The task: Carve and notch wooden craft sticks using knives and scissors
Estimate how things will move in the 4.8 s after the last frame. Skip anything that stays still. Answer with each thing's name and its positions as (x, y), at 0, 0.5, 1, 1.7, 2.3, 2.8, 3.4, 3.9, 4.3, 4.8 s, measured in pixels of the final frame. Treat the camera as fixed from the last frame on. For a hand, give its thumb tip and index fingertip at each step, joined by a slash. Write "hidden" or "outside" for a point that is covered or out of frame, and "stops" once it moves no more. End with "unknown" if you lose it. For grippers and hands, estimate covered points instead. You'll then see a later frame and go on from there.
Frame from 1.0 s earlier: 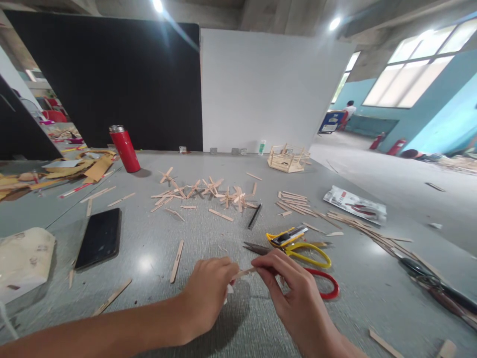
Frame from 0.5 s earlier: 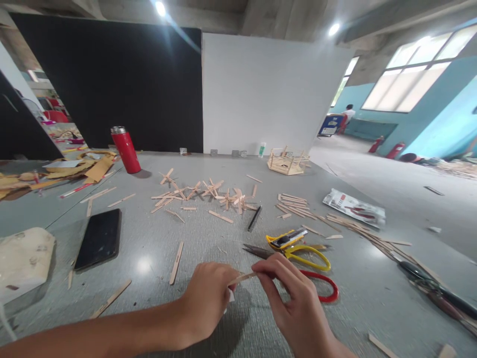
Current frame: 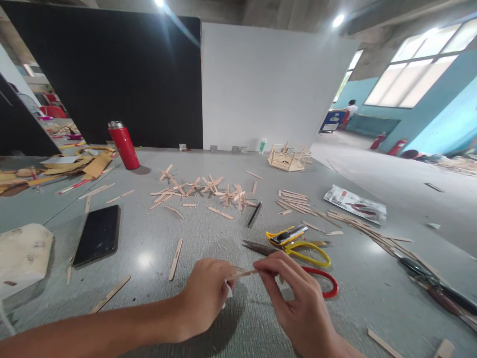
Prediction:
notched wooden craft stick: (244, 273) (242, 281) (249, 269) (253, 265) (253, 273) (248, 283) (255, 280) (250, 267) (268, 270) (264, 299)
white tissue: (229, 289) (230, 294) (232, 288) (241, 290) (237, 288) (240, 309) (235, 326) (232, 309) (237, 312) (239, 320)
left hand: (217, 290)/(229, 294) (218, 289)/(233, 292) (222, 277)/(228, 268) (226, 285)/(229, 272) (221, 280)/(241, 265) (231, 300)/(247, 283) (230, 316)/(240, 337) (229, 288)/(234, 311) (246, 303)/(264, 306) outside
right hand: (266, 269)/(259, 271) (264, 290)/(248, 284) (275, 278)/(261, 274) (281, 278)/(268, 273) (280, 283)/(266, 279) (256, 270)/(251, 273) (261, 264)/(262, 274) (272, 252)/(265, 249) (275, 249)/(275, 254) (264, 271)/(263, 268)

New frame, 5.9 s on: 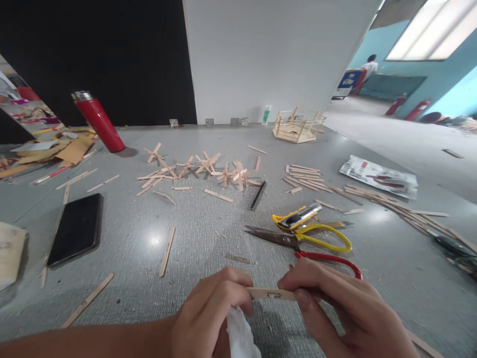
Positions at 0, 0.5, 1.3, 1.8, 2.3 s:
notched wooden craft stick: (271, 294) (269, 290) (269, 300) (265, 319) (260, 343)
white tissue: (241, 335) (242, 335) (238, 313) (250, 319) (265, 303)
left hand: (237, 302)/(245, 321) (242, 298)/(250, 322) (229, 274)/(233, 288) (240, 299)/(247, 293) (234, 294)/(242, 285)
right hand: (295, 287)/(285, 295) (288, 281)/(281, 295) (292, 287)/(267, 282) (268, 315)/(249, 312) (275, 311)/(262, 307)

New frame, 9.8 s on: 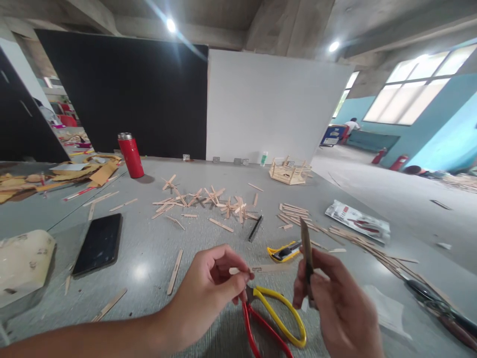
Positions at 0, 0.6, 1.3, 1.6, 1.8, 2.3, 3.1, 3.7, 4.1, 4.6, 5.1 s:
notched wooden craft stick: (261, 268) (267, 287) (249, 278) (251, 279) (251, 281) (254, 285) (253, 284) (252, 278) (248, 274) (258, 291) (259, 327)
slim metal carving knife: (308, 261) (280, 266) (263, 288) (260, 283) (261, 286) (265, 288) (265, 289) (259, 282) (270, 291) (266, 289) (284, 304)
left hand: (255, 273)/(247, 276) (274, 305)/(267, 314) (250, 279)/(250, 309) (249, 279)/(251, 312) (250, 281)/(249, 319) (256, 294)/(251, 324) (254, 292)/(244, 319) (253, 288)/(248, 319) (248, 280)/(251, 312) (263, 302)/outside (249, 277)/(257, 314)
right hand: (312, 272)/(300, 256) (277, 280)/(274, 278) (271, 297)/(257, 287) (273, 297)/(259, 288) (275, 299)/(260, 289) (276, 298)/(261, 291) (266, 294)/(262, 308) (287, 313)/(266, 281) (282, 300)/(266, 279) (255, 301)/(257, 321) (270, 325)/(261, 291)

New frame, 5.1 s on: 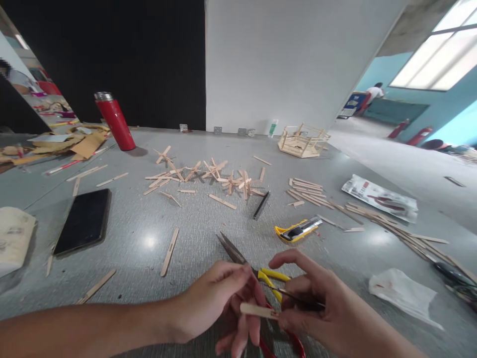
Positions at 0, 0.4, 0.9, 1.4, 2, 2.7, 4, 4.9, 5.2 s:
notched wooden craft stick: (266, 313) (260, 309) (259, 267) (261, 266) (261, 272) (261, 274) (252, 259) (252, 259) (249, 254)
slim metal carving knife: (302, 299) (303, 281) (278, 274) (275, 277) (278, 282) (293, 276) (264, 269) (269, 279) (298, 288)
left hand: (256, 263)/(265, 304) (273, 300)/(269, 323) (260, 273)/(263, 297) (264, 278)/(261, 307) (266, 283)/(260, 311) (267, 283)/(265, 309) (248, 262)/(251, 283) (248, 261)/(250, 287) (246, 260)/(250, 282)
right hand: (279, 312)/(269, 275) (283, 281)/(283, 267) (284, 282)/(267, 271) (290, 286)/(268, 269) (274, 279)/(266, 292) (295, 272)/(285, 245) (300, 299)/(277, 266) (297, 302)/(271, 274) (296, 284)/(278, 256)

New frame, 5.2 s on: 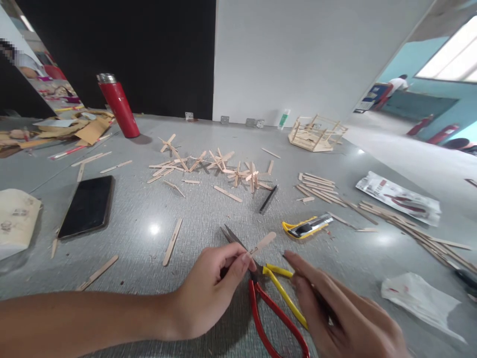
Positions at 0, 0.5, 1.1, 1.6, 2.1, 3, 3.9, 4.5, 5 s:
notched wooden craft stick: (255, 250) (252, 248) (250, 244) (253, 252) (255, 256) (258, 268) (260, 261) (261, 258) (264, 263)
white tissue: (420, 302) (366, 283) (298, 260) (240, 275) (240, 286) (264, 254) (256, 265) (352, 263) (451, 260)
slim metal carving knife: (317, 294) (312, 277) stops
left hand: (253, 256)/(255, 278) (250, 249)/(252, 272) (250, 247)/(244, 272) (256, 264)/(238, 285) (259, 268)/(242, 287) (260, 267)/(246, 290) (265, 274)/(255, 295) (258, 261)/(251, 286) (259, 260)/(250, 287)

